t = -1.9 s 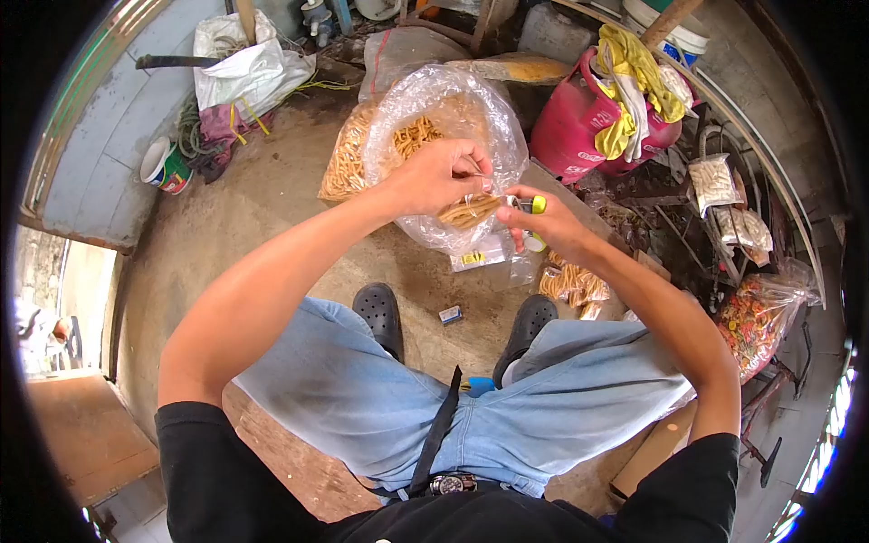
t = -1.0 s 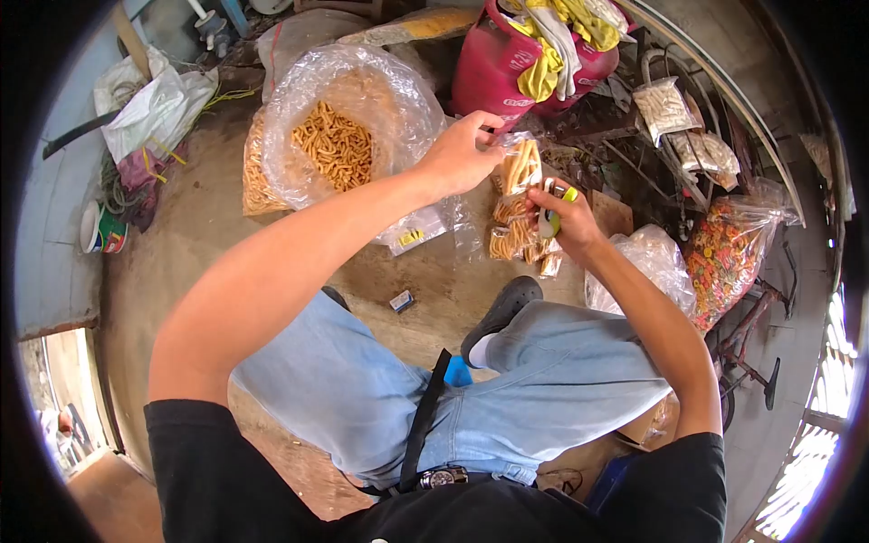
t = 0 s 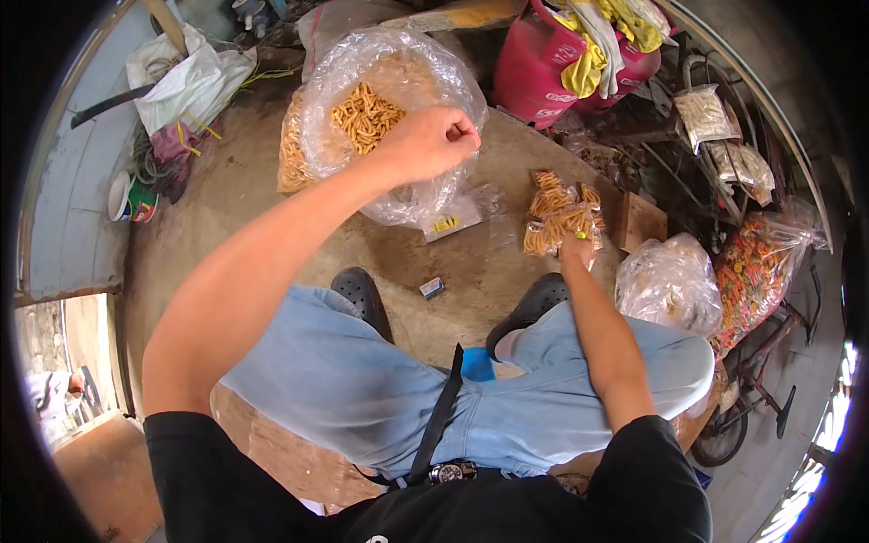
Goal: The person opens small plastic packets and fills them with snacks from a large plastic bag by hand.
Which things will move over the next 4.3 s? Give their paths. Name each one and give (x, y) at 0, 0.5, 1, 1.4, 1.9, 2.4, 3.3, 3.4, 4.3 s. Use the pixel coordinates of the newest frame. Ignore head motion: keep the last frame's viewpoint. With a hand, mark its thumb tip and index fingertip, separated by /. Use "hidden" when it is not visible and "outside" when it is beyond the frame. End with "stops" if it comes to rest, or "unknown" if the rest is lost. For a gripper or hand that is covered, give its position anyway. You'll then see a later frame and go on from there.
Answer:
filled clear snack packet: (570, 217) (555, 228) hidden hidden hidden hidden hidden hidden hidden
yellow-green stapler: (581, 236) (457, 265) (446, 268) (456, 274) stops
small clear plastic packet: hidden hidden hidden (489, 204) (496, 211) (475, 54) (371, 123) (373, 136) (396, 153)
left hand: (476, 146)/(468, 143) (396, 128)/(379, 155) (352, 164)/(338, 171) (357, 164)/(344, 169) (363, 162)/(352, 165) (419, 140)/(399, 169) (342, 98)/(363, 94) (353, 108)/(365, 108) (384, 160)/(394, 162)
right hand: (565, 233)/(567, 242) (461, 275)/(468, 252) (440, 273)/(458, 253) (478, 197)/(479, 219) (499, 187)/(497, 187) (510, 73)/(508, 70) (399, 164)/(397, 165) (393, 142)/(390, 137) (409, 148)/(401, 127)

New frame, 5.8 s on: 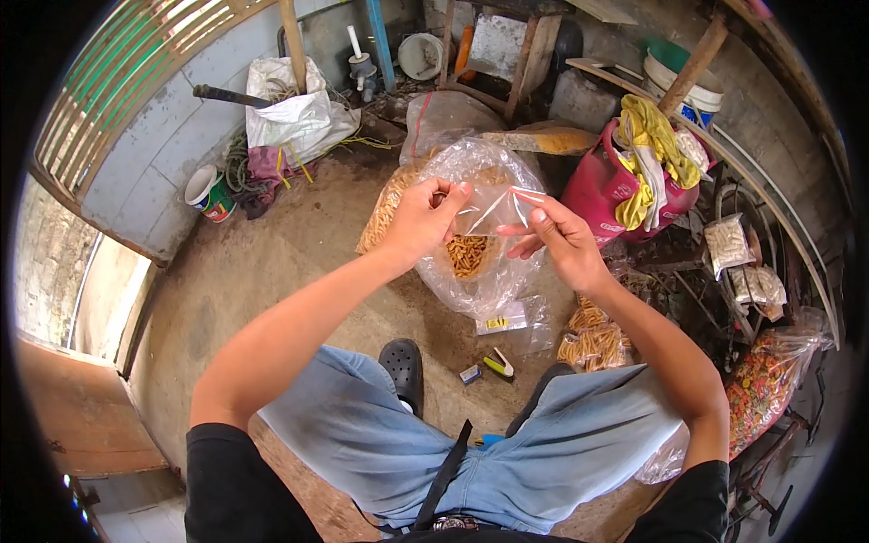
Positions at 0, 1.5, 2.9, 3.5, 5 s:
small clear plastic packet: (492, 210) (505, 178) (430, 294) (450, 304) (437, 289)
left hand: (470, 189)/(465, 202) (480, 158)/(477, 162) (408, 276)/(406, 273) (430, 284)/(432, 283) (438, 280)/(436, 277)
right hand: (537, 212)/(512, 198) (541, 221)/(530, 202) (463, 258)/(468, 255) (455, 255)/(450, 235) (453, 246)/(445, 233)

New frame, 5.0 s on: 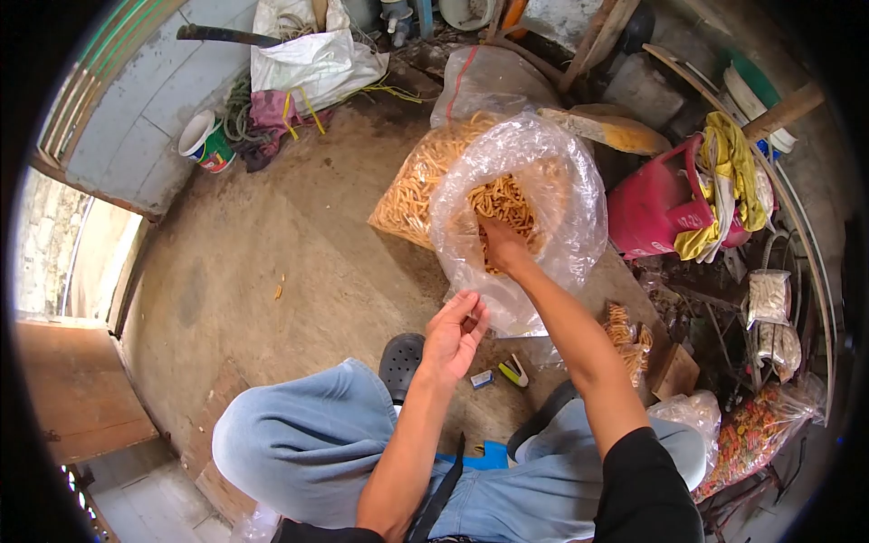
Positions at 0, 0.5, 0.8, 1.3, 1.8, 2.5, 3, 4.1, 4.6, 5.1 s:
small clear plastic packet: (468, 307) (463, 299) (456, 298) (481, 313) (502, 319) (516, 334) (508, 331) (423, 292) (434, 285) (452, 264)
golden snack stick: hidden (509, 226) (530, 251) (536, 364) (505, 331) (487, 303) (484, 315) (413, 306) (426, 301) (442, 283)
left hand: (471, 297)/(468, 290) (461, 287)/(462, 290) (457, 288)/(459, 291) (470, 300)/(475, 301) (469, 311)/(479, 306) (495, 328)/(508, 324) (498, 330)/(518, 322) (401, 295)/(407, 290) (411, 289)/(418, 285) (429, 273)/(437, 266)
right hand: (487, 237)/(479, 220) (504, 230)/(506, 220) (560, 250)/(557, 242) (572, 365)/(573, 348) (527, 349)/(536, 337) (515, 356)/(512, 336) (520, 350)/(522, 333) (553, 376)/(549, 354) (557, 254)/(551, 245) (517, 257)/(515, 247)

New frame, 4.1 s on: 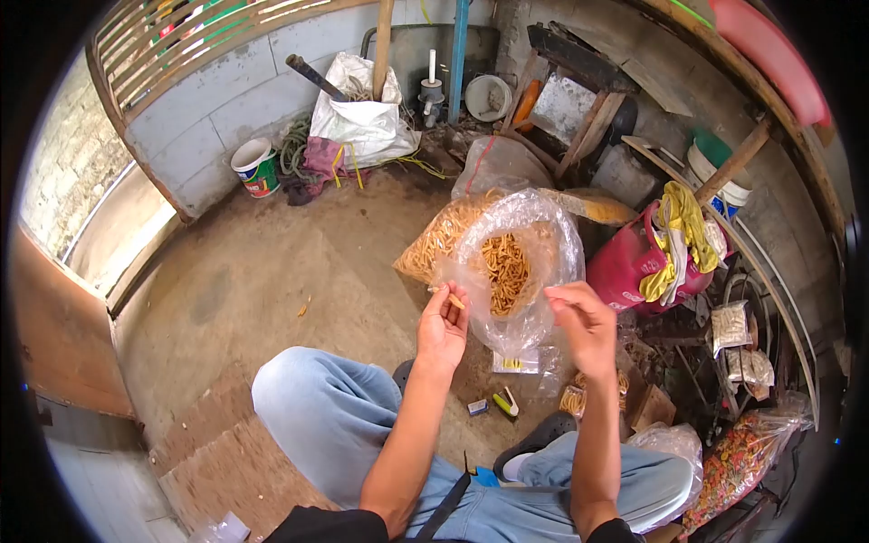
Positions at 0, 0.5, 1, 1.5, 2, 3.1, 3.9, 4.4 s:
small clear plastic packet: (459, 288) (464, 288) (473, 283) (480, 283) (489, 285) (502, 282) stops
golden snack stick: (451, 297) (457, 300) (466, 295) (473, 293) (480, 292) (484, 294) (478, 292) hidden
golden snack stick: hidden hidden hidden (525, 281) (533, 290) (509, 279) (498, 296) (492, 288)
left hand: (444, 288)/(448, 286) (448, 289)/(452, 288) (457, 286)/(462, 283) (464, 285)/(470, 283) (467, 285)/(474, 281) (491, 292)/(493, 290) (484, 288)/(485, 278) (484, 289)/(485, 279)
right hand: (552, 309)/(549, 291) (547, 283)/(542, 280) (514, 300)/(513, 293) (529, 289)/(531, 286) (550, 298)/(552, 293) (519, 300)/(521, 289) (523, 308)/(521, 295) (545, 312)/(539, 304)

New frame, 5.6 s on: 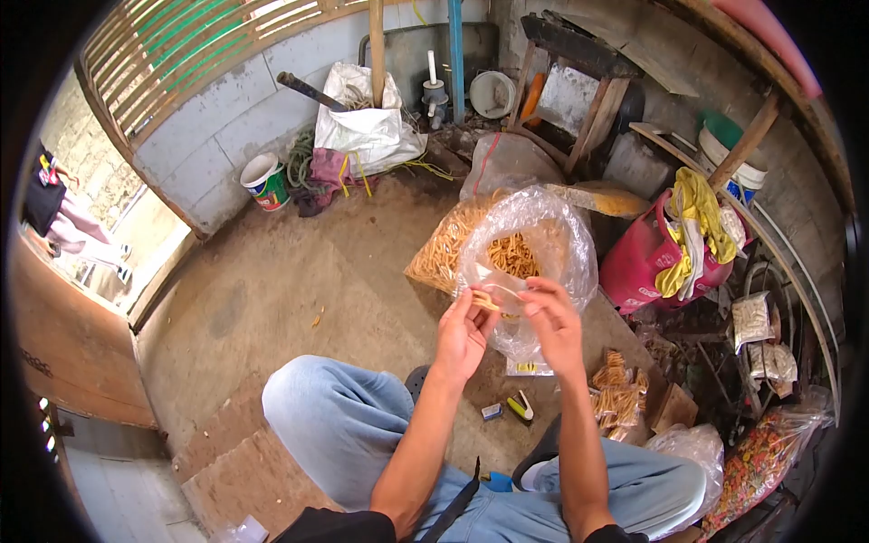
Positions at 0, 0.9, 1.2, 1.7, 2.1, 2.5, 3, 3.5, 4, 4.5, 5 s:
small clear plastic packet: (497, 295) (475, 296) (478, 295) (486, 289) (502, 294) (508, 295) (502, 295) (504, 294) (499, 296) (504, 293) (512, 295)
small bunch of golden snack sticks: hidden hidden hidden (533, 286) (540, 301) (522, 288) (502, 285) (501, 284) (500, 284) (501, 286) (509, 291)
left hand: (465, 293)/(478, 289) (456, 297)/(462, 290) (457, 296)/(464, 290) (458, 289)/(471, 284) (468, 290)/(480, 284) (477, 293)/(490, 287) (492, 297)/(495, 288) (495, 297)/(500, 290) (495, 297)/(496, 291) (482, 291)/(494, 290) (491, 294)/(505, 290)
right hand: (526, 310)/(522, 296) (505, 314)/(506, 309) (506, 313)/(507, 311) (540, 290)/(538, 286) (560, 301)/(554, 291) (537, 296)/(535, 286) (519, 300)/(517, 287) (521, 301)/(522, 287) (523, 308)/(521, 295) (529, 310)/(523, 292) (535, 301)/(537, 290)

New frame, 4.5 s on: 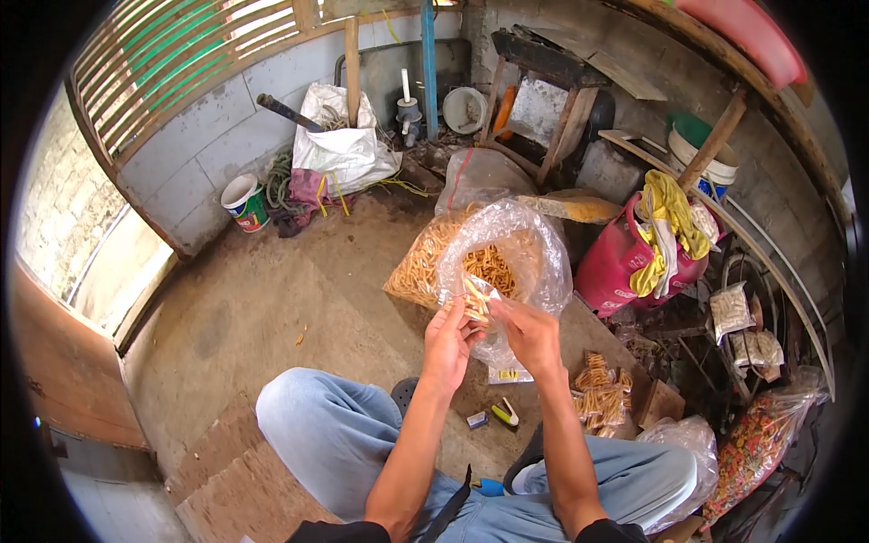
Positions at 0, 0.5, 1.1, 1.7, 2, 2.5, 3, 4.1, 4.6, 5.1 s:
small clear plastic packet: (478, 301) (485, 302) (474, 304) (471, 298) (468, 294) (474, 302) (459, 306) stops
small bunch of golden snack sticks: (475, 295) (482, 298) (470, 300) (469, 294) (465, 293) (467, 299) (453, 312) stops
left hand: (457, 300)/(468, 298) (466, 302)/(479, 298) (462, 304)/(469, 289) (462, 301)/(476, 296) (448, 292)/(473, 286) (451, 291)/(470, 289) (438, 296)/(448, 293) stops
right hand: (503, 316)/(496, 299) (508, 307)/(509, 296) (495, 313)/(496, 302) (498, 314)/(500, 312) (497, 312)/(496, 304) (494, 319)/(489, 308) (533, 287)/(529, 283) (500, 320)/(498, 319) (497, 319)/(497, 317) (482, 321)/(481, 319)

